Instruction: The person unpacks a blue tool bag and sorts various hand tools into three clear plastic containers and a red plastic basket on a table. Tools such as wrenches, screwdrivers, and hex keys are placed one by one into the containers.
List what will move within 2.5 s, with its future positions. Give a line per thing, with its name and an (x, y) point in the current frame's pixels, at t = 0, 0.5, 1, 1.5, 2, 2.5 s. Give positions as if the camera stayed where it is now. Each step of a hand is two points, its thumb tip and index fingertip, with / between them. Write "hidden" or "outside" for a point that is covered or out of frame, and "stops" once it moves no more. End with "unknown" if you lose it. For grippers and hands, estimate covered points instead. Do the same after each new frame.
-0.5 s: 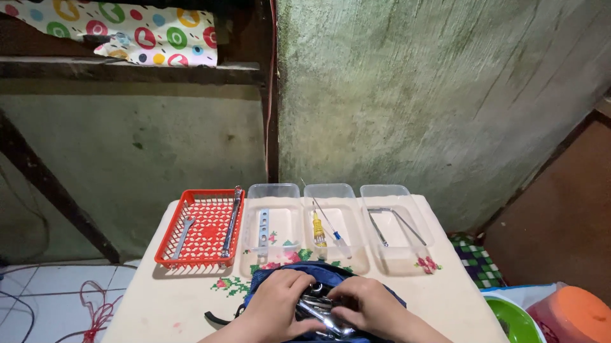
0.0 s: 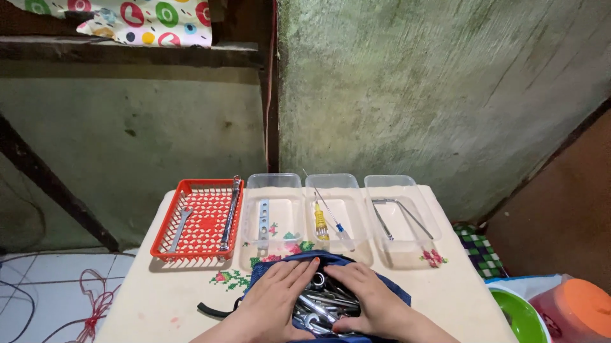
left hand: (320, 339)/(316, 261) outside/(320, 266) (310, 316)/(315, 266) (293, 270)/(299, 264) (294, 274)/(301, 267) (298, 277)/(304, 269)
right hand: (331, 330)/(326, 269) (330, 326)/(326, 267) (334, 316)/(325, 269) (360, 280)/(350, 274) (360, 305)/(365, 303) (363, 310)/(365, 308)

